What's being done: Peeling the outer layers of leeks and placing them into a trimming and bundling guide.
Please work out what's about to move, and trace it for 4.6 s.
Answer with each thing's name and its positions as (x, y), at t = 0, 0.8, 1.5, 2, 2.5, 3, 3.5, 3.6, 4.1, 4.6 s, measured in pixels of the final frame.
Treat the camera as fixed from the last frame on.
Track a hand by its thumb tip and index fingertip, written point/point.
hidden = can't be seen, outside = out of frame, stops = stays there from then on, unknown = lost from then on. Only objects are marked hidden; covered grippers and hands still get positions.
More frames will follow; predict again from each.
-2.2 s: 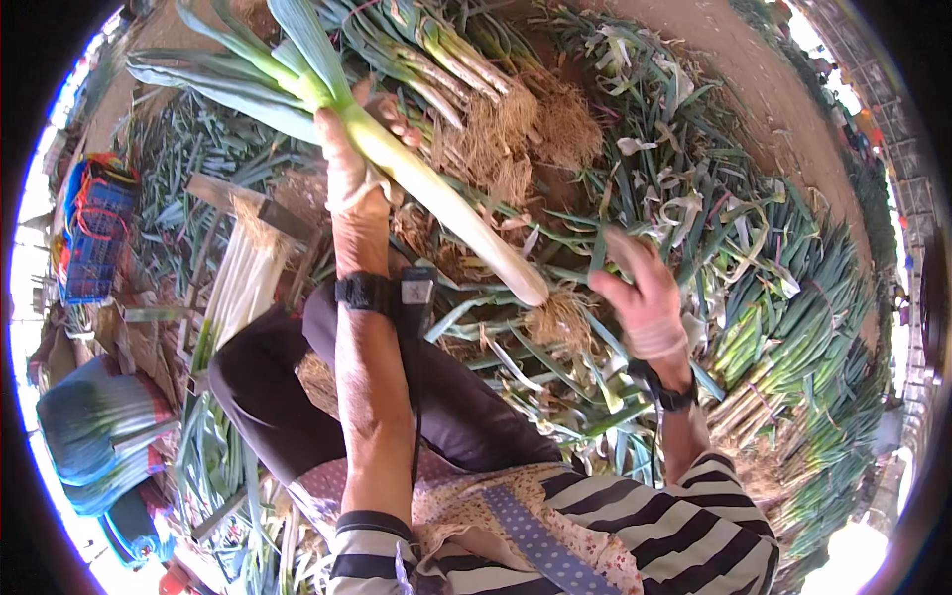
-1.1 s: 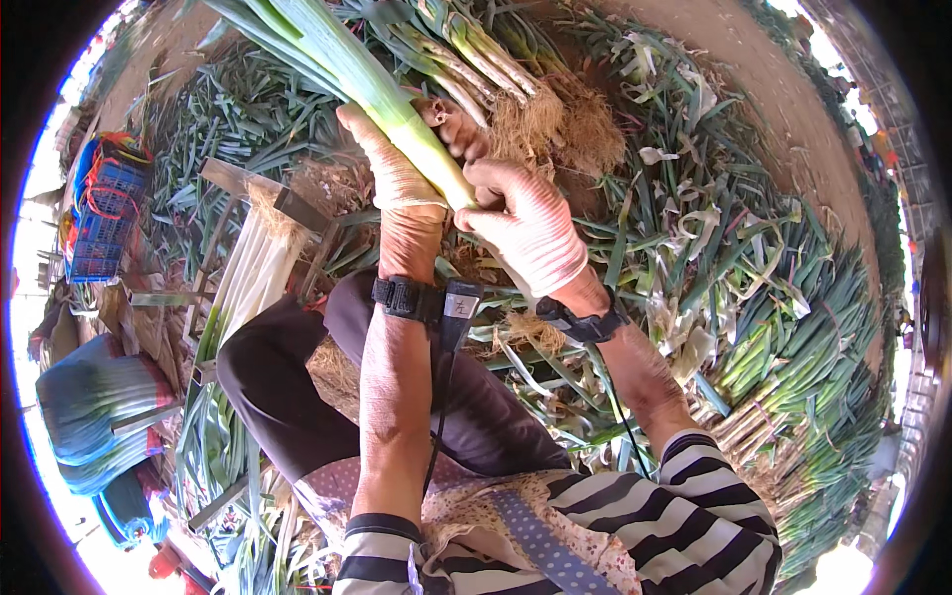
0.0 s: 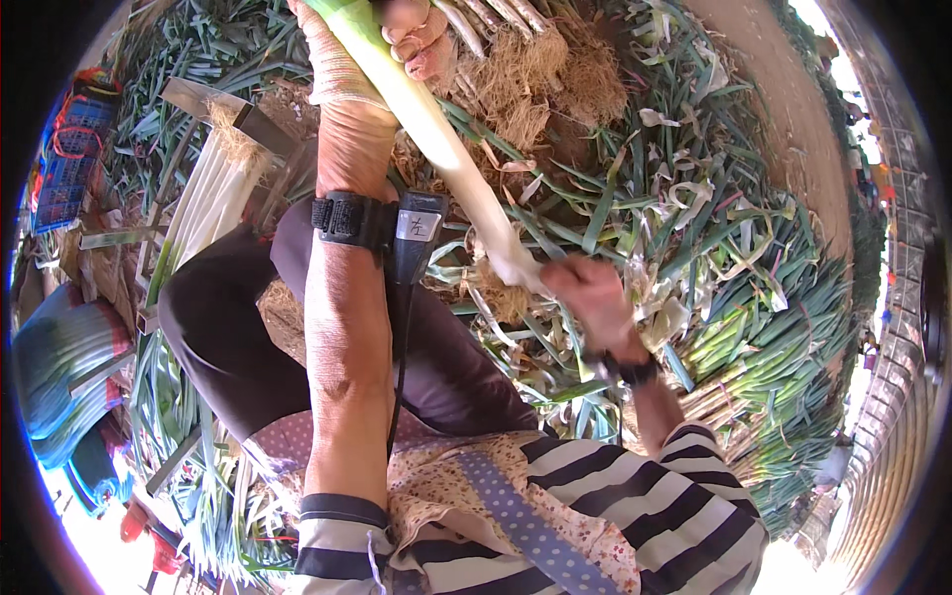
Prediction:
leek with long white stalk and roots: (402, 92) (386, 67) (386, 50) (396, 74) (400, 76) (402, 78) (416, 75) (424, 71) (470, 91) (423, 77)
left hand: (267, 31)/(388, 23) (260, 17)/outside (291, 17)/outside (231, 37)/outside (249, 16)/outside (254, 17)/outside (333, 1)/(346, 11) (332, 1)/(355, 12) outside/(434, 33) outside/(390, 20)
right hand: (547, 284)/(539, 270) (495, 276)/(528, 225) (488, 121)/(520, 106) (581, 169)/(609, 133) (558, 182)/(551, 192) (592, 259)/(595, 264) (544, 242)/(592, 198) (550, 242)/(592, 215) (614, 286)/(599, 280) (647, 371)/(679, 343)

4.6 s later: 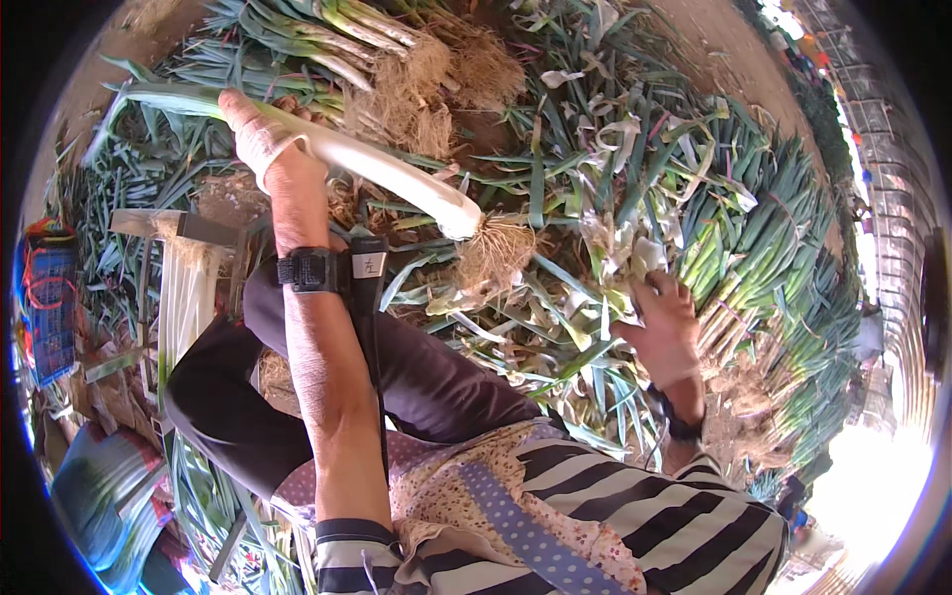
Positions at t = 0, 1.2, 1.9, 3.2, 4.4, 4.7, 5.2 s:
leek with long white stalk and roots: (309, 137) (326, 142) (322, 127) (330, 126) (346, 116) (330, 111) (327, 126)
left hand: (243, 80)/(266, 99) (298, 113)/(254, 112) (236, 95)/(291, 78) (263, 82)/(292, 91) (285, 67)/(282, 86) (263, 66)/(308, 67) (264, 78)/(285, 93)
right hand: (615, 320)/(636, 281) (457, 261)/(470, 185) (450, 245)/(478, 152) (457, 249)/(465, 204) (472, 209)/(485, 173) (459, 236)/(462, 184) (475, 241)/(481, 226)

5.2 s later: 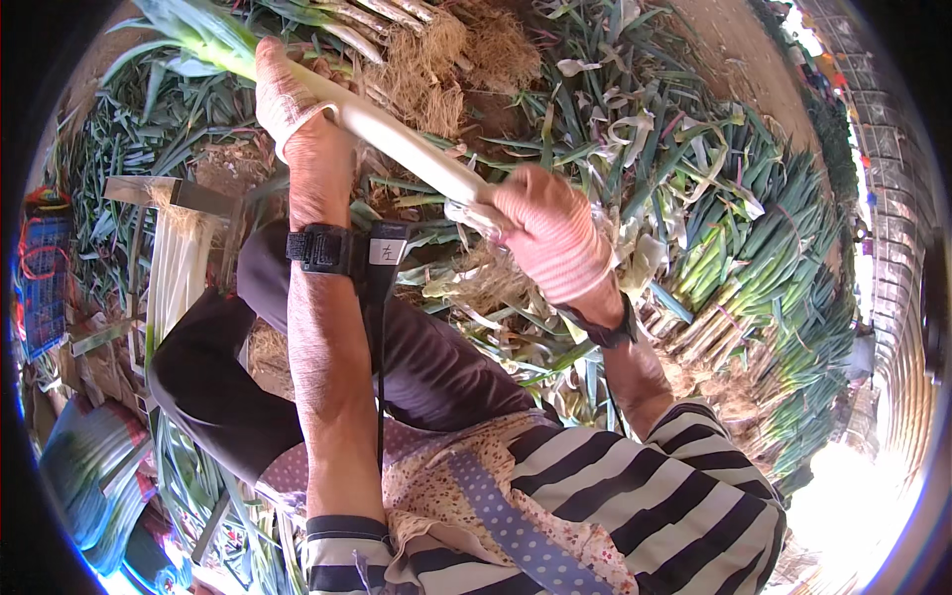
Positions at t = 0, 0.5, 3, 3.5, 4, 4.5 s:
leek with long white stalk and roots: (330, 98) (323, 90) (168, 342) stops
leek with broad blue-green leaves: hidden hidden hidden (292, 7) outside (293, 9)
left hand: (269, 41)/(289, 58) (263, 37)/(267, 52) (214, 531)/(209, 525) (472, 35)/(471, 41) (456, 51)/(461, 56) (397, 56)/(405, 61)
right hand: (480, 225)/(488, 209) (528, 214)/(567, 150) (503, 216)/(517, 206) (506, 242)/(505, 229) (363, 64)/(380, 55) (347, 76)/(357, 74)

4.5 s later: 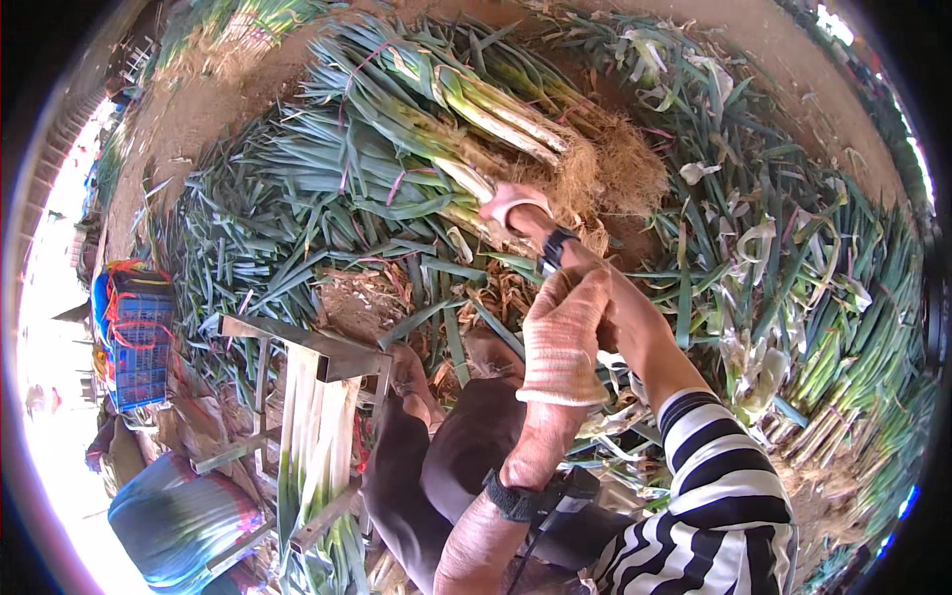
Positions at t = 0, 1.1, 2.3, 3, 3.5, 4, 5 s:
leek with broad blue-green leaves: (443, 161) hidden (873, 472) (681, 338) (701, 352) (731, 415) (718, 428)
left hand: (603, 274)/(608, 274) (782, 333)/(781, 299) (771, 298)/(763, 256) (682, 298)/(678, 246) (726, 319)/(733, 280) (710, 319)/(737, 278) (599, 265)/(655, 279)
right hand: (497, 208)/(506, 204) (738, 449)/(753, 422) (752, 473)/(747, 434) (754, 401)/(776, 384) (724, 336)/(723, 323) (699, 449)/(699, 433) (720, 487)/(722, 481)

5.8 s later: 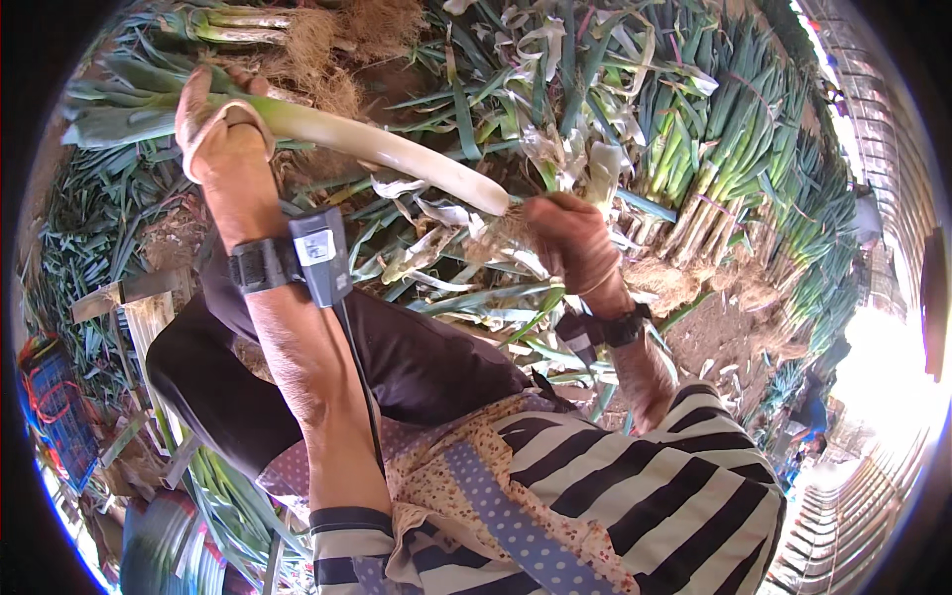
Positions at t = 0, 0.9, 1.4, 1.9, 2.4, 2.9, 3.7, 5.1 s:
leek with broad blue-green leaves: (283, 118) (335, 24) (353, 46) (351, 35) (284, 76) (262, 98) (298, 63) (285, 71)
long outer leek leaf: hidden (159, 71) (181, 49) (236, 69) (485, 147) (349, 197) stops
left hand: (192, 78)/(202, 73) (284, 16)/outside (324, 19)/(331, 16) (351, 54)/(362, 46) (466, 122)/(464, 100) (132, 119)/(225, 34) (280, 21)/(276, 21) (261, 23)/(211, 45)
right hand: (534, 214)/(527, 209) (532, 182)/(506, 189) (480, 227)/(511, 186) (531, 223)/(508, 195) (548, 245)/(508, 215) (499, 238)/(490, 210) (355, 155)/(374, 67) (402, 139)/(409, 125)

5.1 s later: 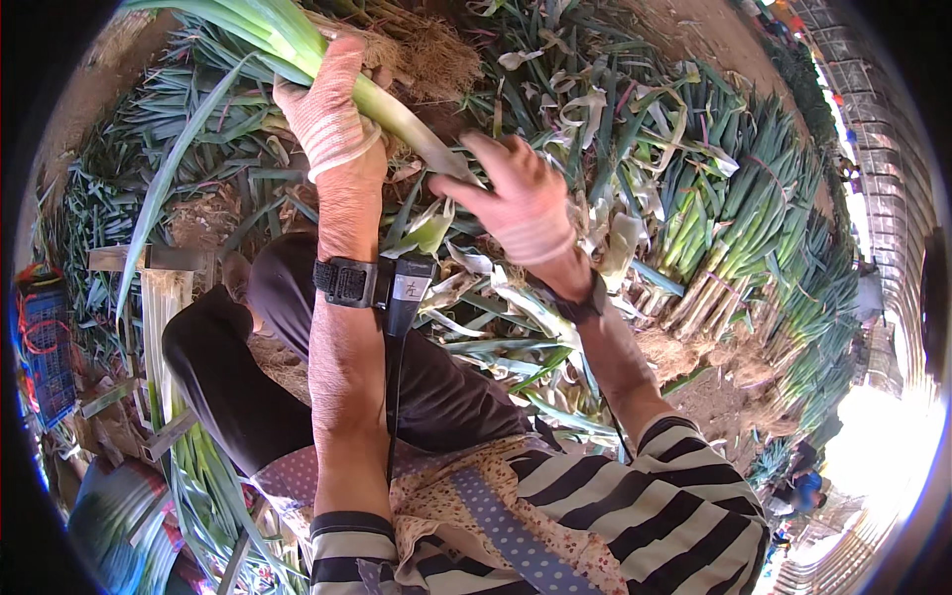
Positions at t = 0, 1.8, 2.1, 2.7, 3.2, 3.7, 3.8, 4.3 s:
leek with broad blue-green leaves: (364, 97) (387, 100) (389, 106) (361, 106) (342, 106) (330, 100) (330, 99) (337, 97)
left hand: (356, 44)/(299, 48) (373, 38)/(376, 42) (367, 34)/(370, 41) (314, 37)/(322, 51) (287, 44)/(298, 47) (273, 54)/(281, 45) (275, 65)/(278, 49) (278, 67)/(287, 72)
right hand: (456, 186)/(465, 174) (426, 171)/(429, 158) (477, 275)/(501, 272) (601, 327)/(603, 330) (560, 270)/(597, 225) (549, 286)/(570, 255) (526, 283)/(549, 242) (464, 193)/(467, 177)

